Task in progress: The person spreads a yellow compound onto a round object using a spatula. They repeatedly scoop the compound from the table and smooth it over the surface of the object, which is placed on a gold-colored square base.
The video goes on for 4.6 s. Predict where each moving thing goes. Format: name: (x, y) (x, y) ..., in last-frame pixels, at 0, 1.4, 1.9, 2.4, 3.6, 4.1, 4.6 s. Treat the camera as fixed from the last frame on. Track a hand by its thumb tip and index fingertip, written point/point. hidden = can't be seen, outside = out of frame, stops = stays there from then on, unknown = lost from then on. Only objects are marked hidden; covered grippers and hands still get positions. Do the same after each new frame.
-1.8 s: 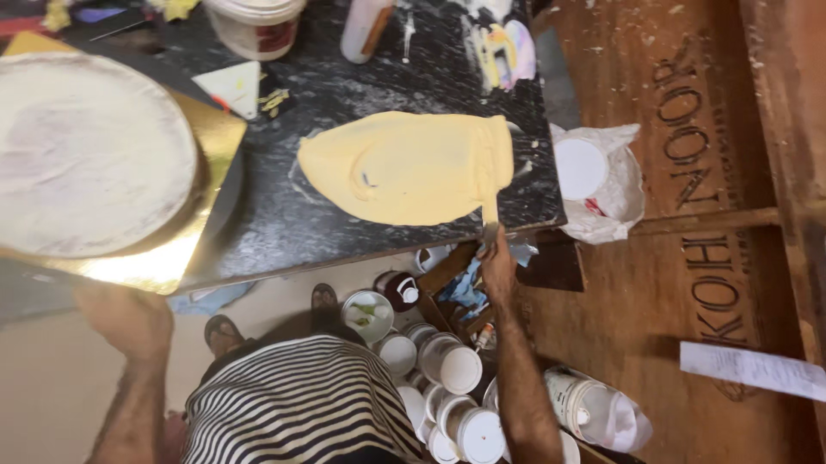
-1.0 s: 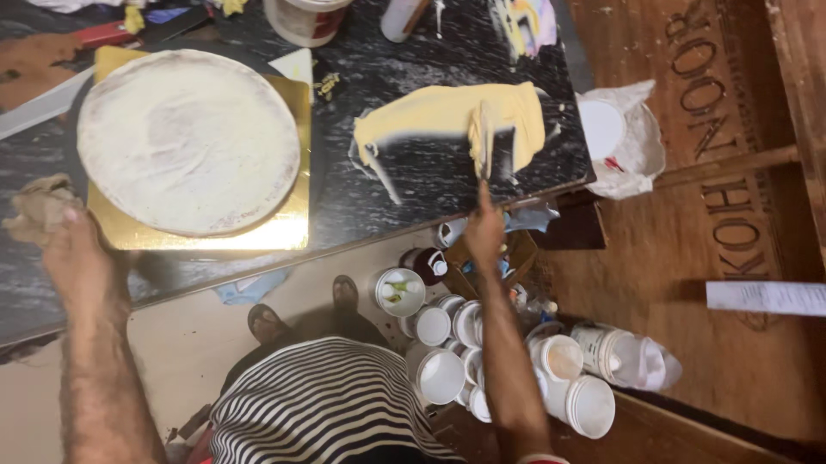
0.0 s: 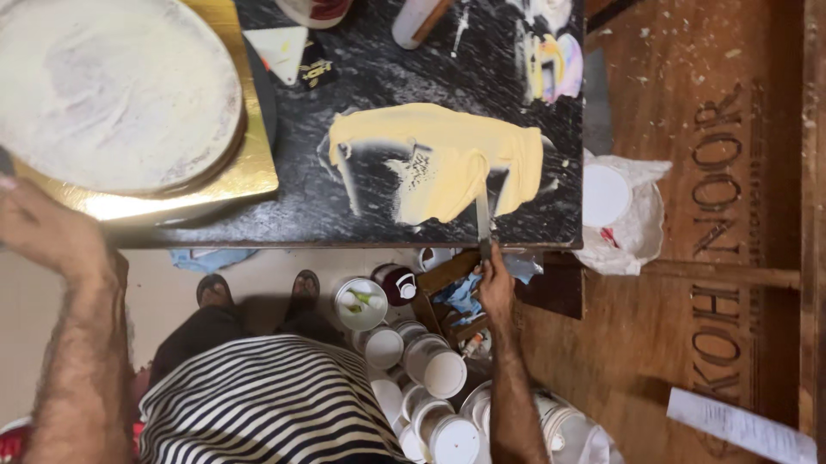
blue-handled metal spatula: (483, 219) (281, 147) (256, 158) (209, 179) (279, 166) (285, 167) (276, 167)
round cake on gold board and turntable: (119, 97) (205, 95) (201, 94) (202, 89) (183, 97) stops
left hand: (16, 188)/(60, 183) (192, 237)/(182, 218) (177, 246)/(162, 213) (179, 250)/(156, 215) (150, 244)/(126, 200) (152, 247)/(128, 199) (156, 253)/(132, 202)
right hand: (488, 263)/(494, 241) (314, 220)/(298, 184) (290, 237)/(274, 198) (267, 258)/(243, 216) (311, 246)/(289, 207) (315, 249)/(298, 209) (305, 251)/(289, 211)

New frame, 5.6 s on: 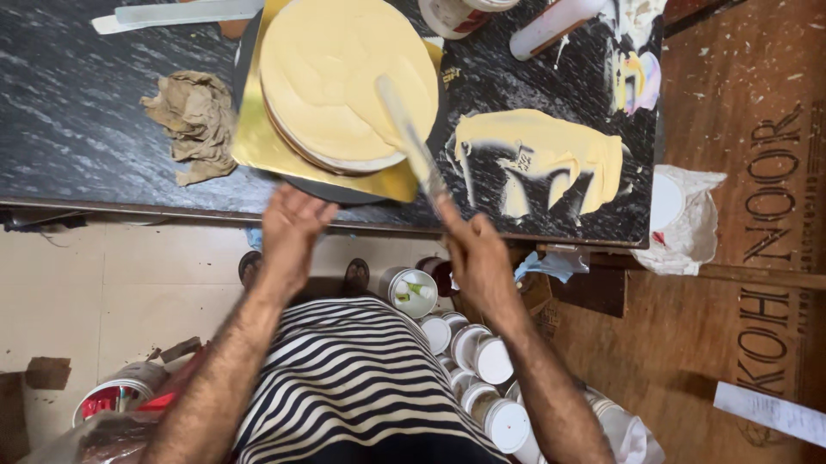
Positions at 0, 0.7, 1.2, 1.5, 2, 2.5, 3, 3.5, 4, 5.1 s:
blue-handled metal spatula: (418, 157) (415, 164) (463, 154) (579, 190) (515, 185) (406, 131) (379, 153) (378, 157) (433, 132) (378, 154)
round cake on gold board and turntable: (347, 85) (352, 90) (356, 96) (341, 88) (332, 74) (340, 74) (334, 82) (334, 86) (339, 88) (336, 82)
left hand: (316, 223)/(297, 181) (327, 224)/(305, 193) (326, 227)/(319, 205) (262, 163)/(273, 160) (271, 172)/(264, 156) (296, 215)/(282, 181) (203, 152)/(212, 138) (226, 159)/(269, 169) (206, 89)/(232, 98) (302, 207)/(293, 174)
right hand: (445, 239)/(435, 201) (453, 238)/(438, 201) (480, 229)/(473, 193) (558, 219)/(578, 199) (508, 228)/(518, 202) (429, 201)/(422, 166) (414, 230)/(406, 191) (408, 236)/(404, 198) (442, 213)/(443, 178) (404, 231)/(401, 193)

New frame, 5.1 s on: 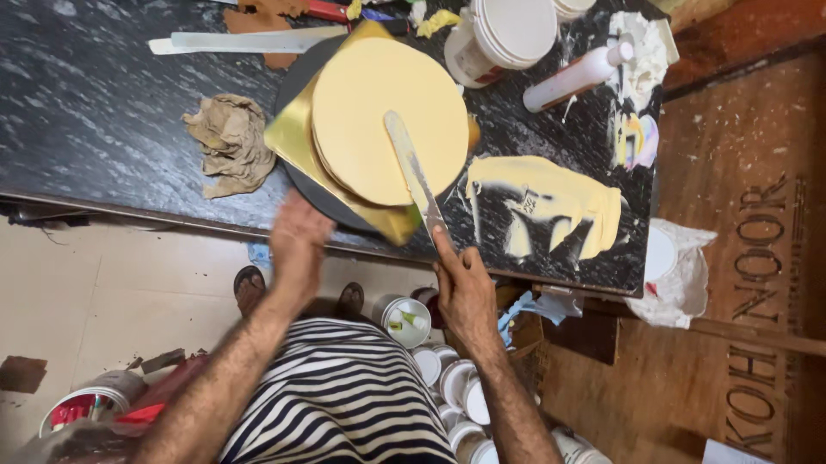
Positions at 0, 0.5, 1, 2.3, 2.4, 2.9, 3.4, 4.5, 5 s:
blue-handled metal spatula: (421, 193) (334, 209) (577, 285) (493, 273) (537, 256) (595, 259) (513, 261) (516, 258) (558, 239)
round cake on gold board and turntable: (386, 124) (379, 131) (341, 130) (354, 116) (357, 113) (338, 126) (346, 123) (357, 131) (373, 126)
left hand: (340, 235)/(334, 203) (343, 253)/(342, 233) (266, 185)/(258, 169) (307, 195)/(299, 173) (301, 196)/(292, 174) (301, 214)/(282, 191) (312, 212)/(289, 181) (326, 222)/(306, 187) (332, 214)/(313, 180)
right hand: (437, 267)/(439, 231) (400, 287)/(395, 243) (554, 300)/(570, 293) (504, 300)/(505, 280) (533, 293)/(542, 274) (573, 288)/(586, 269) (534, 301)/(540, 271) (516, 281)/(529, 262) (537, 280)/(554, 254)

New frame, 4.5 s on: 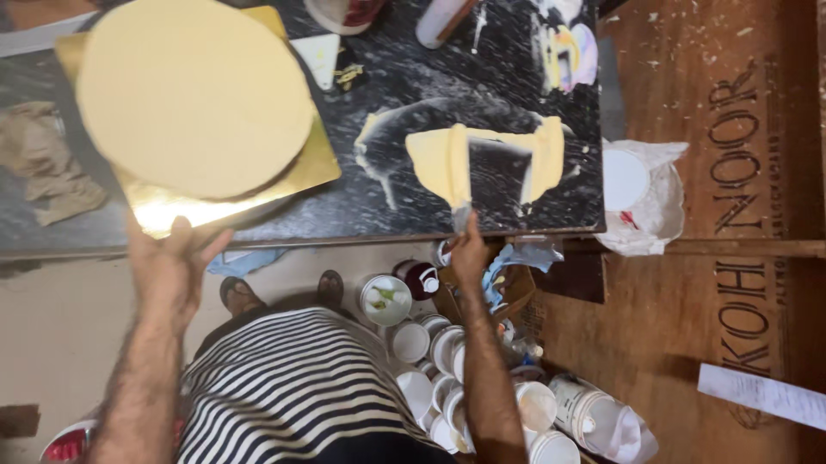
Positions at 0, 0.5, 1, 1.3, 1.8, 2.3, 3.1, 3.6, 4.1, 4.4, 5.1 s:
blue-handled metal spatula: (461, 206) (493, 177) (448, 217) (427, 243) (480, 236) (453, 156) (39, 128) (213, 193) (529, 195) (543, 209) (524, 192)
round cake on gold board and turntable: (195, 103) (211, 93) (201, 94) (191, 98) (210, 132) (214, 83) (159, 101) (211, 98) (289, 103) (254, 145) (244, 144)
left hand: (186, 216)/(154, 181) (190, 205)/(162, 171) (184, 209)/(154, 174) (185, 200)/(147, 171) (179, 206)/(137, 182) (225, 215)/(202, 186) (158, 160)/(161, 138) (163, 131)/(173, 108) (212, 161)/(184, 142) (162, 165)/(171, 163) (159, 152)/(178, 159)
right hand: (464, 231)/(475, 208) (480, 226)/(492, 195) (444, 237)/(441, 231) (437, 270)/(439, 250) (487, 277)/(487, 254) (479, 217)/(465, 159) (4, 113)/(21, 93) (223, 185)/(206, 175) (546, 241)/(547, 221) (552, 231)/(552, 214) (540, 224)/(533, 204)

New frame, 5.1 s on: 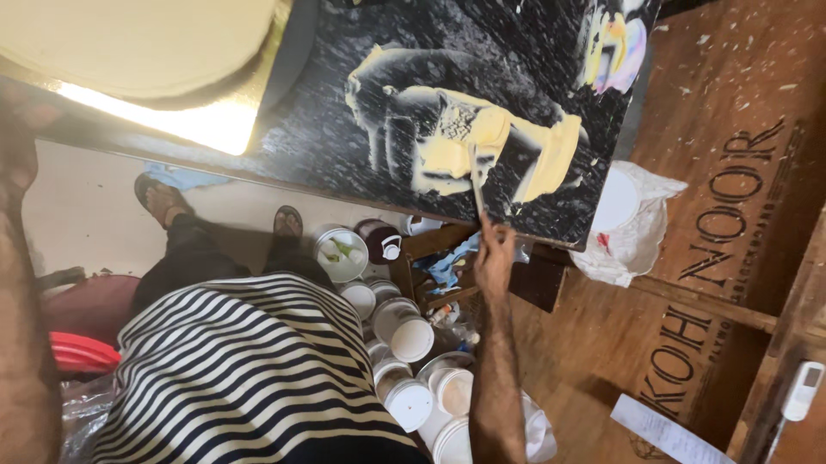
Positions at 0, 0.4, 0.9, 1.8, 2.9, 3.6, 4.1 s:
blue-handled metal spatula: (479, 200) (442, 244) outside outside (526, 187) (520, 201) (536, 215)
round cake on gold board and turntable: (136, 45) (188, 6) outside outside outside outside outside
left hand: outside/(17, 36) outside/(38, 70) (120, 122)/(138, 146) (150, 120)/(160, 109) (88, 93)/(97, 69) (92, 80)/(112, 53) (122, 89)/(127, 75)
right hand: (484, 238)/(484, 216) (446, 255)/(441, 232) outside outside (517, 215)/(523, 204) (515, 239)/(519, 215) (548, 245)/(542, 211)

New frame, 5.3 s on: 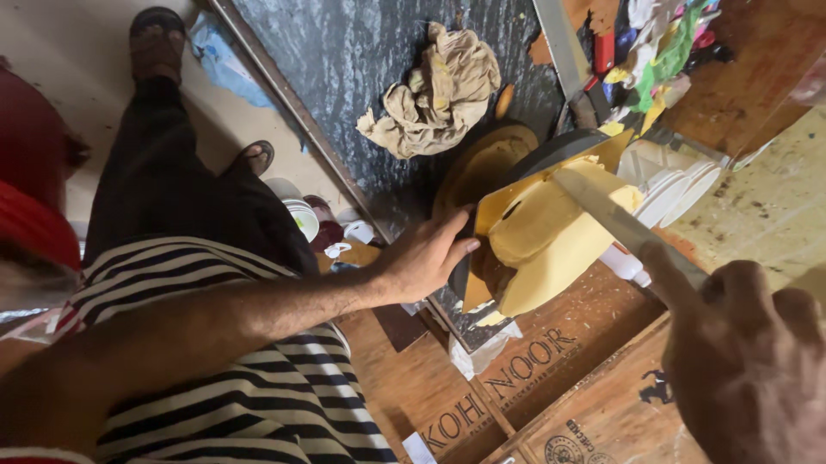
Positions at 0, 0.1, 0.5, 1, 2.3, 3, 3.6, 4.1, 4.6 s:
blue-handled metal spatula: (632, 235) (603, 261) (520, 368) (490, 340) (476, 326) (495, 381) (618, 315) (629, 279) (567, 374)
round cake on gold board and turntable: (558, 232) (561, 232) (562, 254) (544, 223) (488, 168) (552, 258) (576, 274) (576, 263) (594, 286)
left hand: (474, 242)/(474, 206) (479, 233)/(478, 199) (508, 202)/(501, 172) (452, 254)/(437, 257) (394, 211)/(387, 216) (481, 274)/(472, 255) (488, 285)/(485, 254) (489, 289)/(485, 253) (545, 241)/(540, 226)
right hand: (679, 293)/(645, 249) (649, 325)/(619, 278) (569, 414)/(554, 385) (474, 366)/(481, 356) (455, 351)/(476, 340) (492, 399)/(494, 380) (677, 388)/(649, 337) (678, 331)/(654, 289) (608, 432)/(598, 402)

